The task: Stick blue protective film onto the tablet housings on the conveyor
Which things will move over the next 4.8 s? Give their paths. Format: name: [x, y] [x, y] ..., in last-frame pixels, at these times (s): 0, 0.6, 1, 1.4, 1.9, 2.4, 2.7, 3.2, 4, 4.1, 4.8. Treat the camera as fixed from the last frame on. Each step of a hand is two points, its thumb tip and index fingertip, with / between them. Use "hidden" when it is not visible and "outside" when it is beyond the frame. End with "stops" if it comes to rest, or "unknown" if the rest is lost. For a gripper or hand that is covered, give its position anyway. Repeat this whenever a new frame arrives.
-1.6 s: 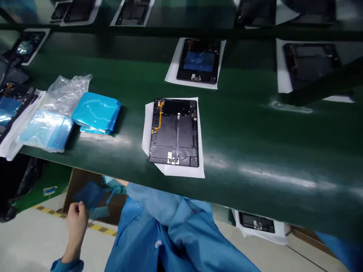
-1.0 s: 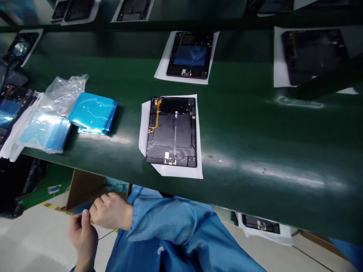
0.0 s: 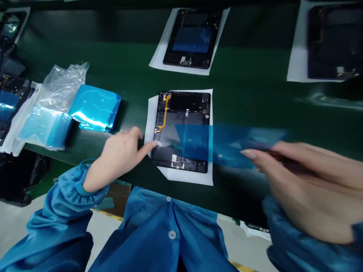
blue protective film sheet: [160, 166] [194, 131] [193, 133] [196, 136] [196, 136] [194, 137] [193, 135] [192, 135] [191, 133] [190, 133] [190, 130]
left hand: [154, 141]/[141, 138] [163, 150]/[155, 141] [162, 143]/[165, 143] [163, 144]/[165, 141] [162, 143]/[165, 142] [162, 144]/[164, 142] [162, 143]/[164, 143] [160, 143]/[164, 143] [161, 143]/[164, 142] [161, 142]/[164, 139] [177, 136]/[195, 128]

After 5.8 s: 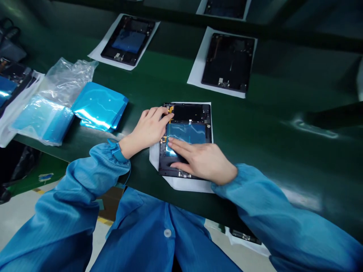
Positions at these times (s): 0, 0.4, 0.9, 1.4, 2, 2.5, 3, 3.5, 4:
black tablet housing on white paper: [186, 140] [186, 140] [186, 140] [192, 139] [226, 99] [268, 49] stops
black tablet housing on white paper: [228, 62] [228, 62] [228, 62] [228, 62] [196, 54] [192, 45] [180, 134] [187, 139] [187, 139]
blue protective film sheet: [186, 139] [186, 139] [186, 139] [190, 140] [225, 100] [266, 52] stops
blue protective film sheet: hidden hidden hidden hidden hidden hidden hidden [98, 105] [108, 185]
left hand: [162, 123]/[172, 115] [161, 123]/[171, 114] [173, 110]/[174, 104] [181, 93]/[176, 96] [167, 63]/[158, 63] [163, 44]/[162, 49] [138, 127]/[131, 130] [117, 111]/[109, 108] [87, 184]/[80, 188]
right hand: [172, 157]/[170, 138] [179, 162]/[178, 143] [204, 172]/[200, 157] [209, 147]/[209, 141] unknown

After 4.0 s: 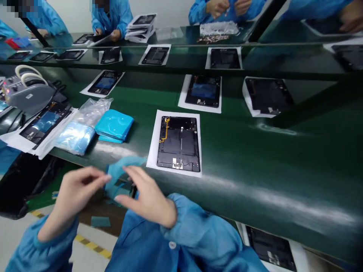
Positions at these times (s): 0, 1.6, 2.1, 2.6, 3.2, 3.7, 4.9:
blue protective film sheet: [122, 175] [97, 201] [108, 203] [147, 174] [187, 143] [186, 148] [187, 150]
left hand: [108, 173]/[102, 178] [96, 209]/[93, 219] [120, 210]/[122, 201] [129, 178]/[135, 163] [160, 164]/[155, 168] [161, 154]/[162, 154] [162, 155]/[163, 154]
right hand: [118, 197]/[121, 170] [92, 215]/[101, 212] [120, 204]/[120, 210] unknown

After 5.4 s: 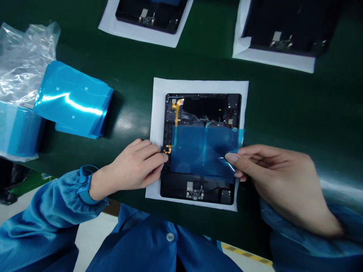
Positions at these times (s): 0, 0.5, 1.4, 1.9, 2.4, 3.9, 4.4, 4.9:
black tablet housing on white paper: [290, 21] [290, 21] [290, 21] [290, 21] [290, 21] [290, 21] [232, 85] [185, 136]
blue protective film sheet: [204, 152] [203, 151] [203, 147] [196, 145] [194, 144] hidden hidden hidden
left hand: [163, 163]/[165, 161] [162, 162]/[165, 162] [192, 144]/[208, 142] [165, 134]/[174, 118] [164, 132]/[173, 115] outside unknown
right hand: [222, 156]/[229, 158] [221, 159]/[227, 157] [230, 156]/[222, 153] [176, 170]/[171, 147] [193, 163]/[195, 137] unknown

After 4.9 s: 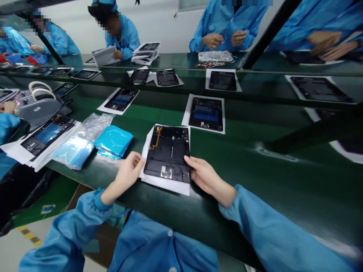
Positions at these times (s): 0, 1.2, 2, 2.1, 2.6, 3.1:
black tablet housing on white paper: [168, 153] [180, 164] stops
blue protective film sheet: hidden [117, 139] [117, 138] [117, 138] [100, 132] [93, 220]
left hand: [142, 156]/[139, 157] [123, 143]/[122, 140] [125, 144]/[123, 141] [124, 144]/[121, 143] [88, 139]/[89, 142] [98, 229]/[97, 233]
right hand: [184, 154]/[176, 160] [155, 213]/[156, 207] [155, 214]/[156, 208] [155, 213]/[155, 209] [145, 212]/[143, 209] [86, 234]/[92, 236]

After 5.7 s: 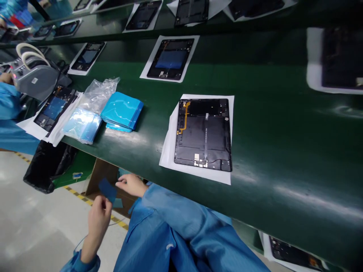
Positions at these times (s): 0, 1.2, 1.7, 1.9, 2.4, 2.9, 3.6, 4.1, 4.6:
blue protective film sheet: [108, 190] [136, 187] [182, 169] [195, 149] [211, 134] [213, 139] [212, 138] stops
left hand: [108, 199]/[108, 206] [126, 198]/[119, 184] [149, 165]/[160, 168] [174, 131]/[177, 119] [179, 147]/[180, 146] stops
right hand: [113, 184]/[117, 178] [151, 198]/[143, 202] [204, 171]/[193, 169] [214, 147]/[214, 149] [222, 133]/[231, 139] [227, 137]/[233, 144] [223, 137]/[232, 143] [223, 136]/[229, 141] [222, 135]/[228, 140]

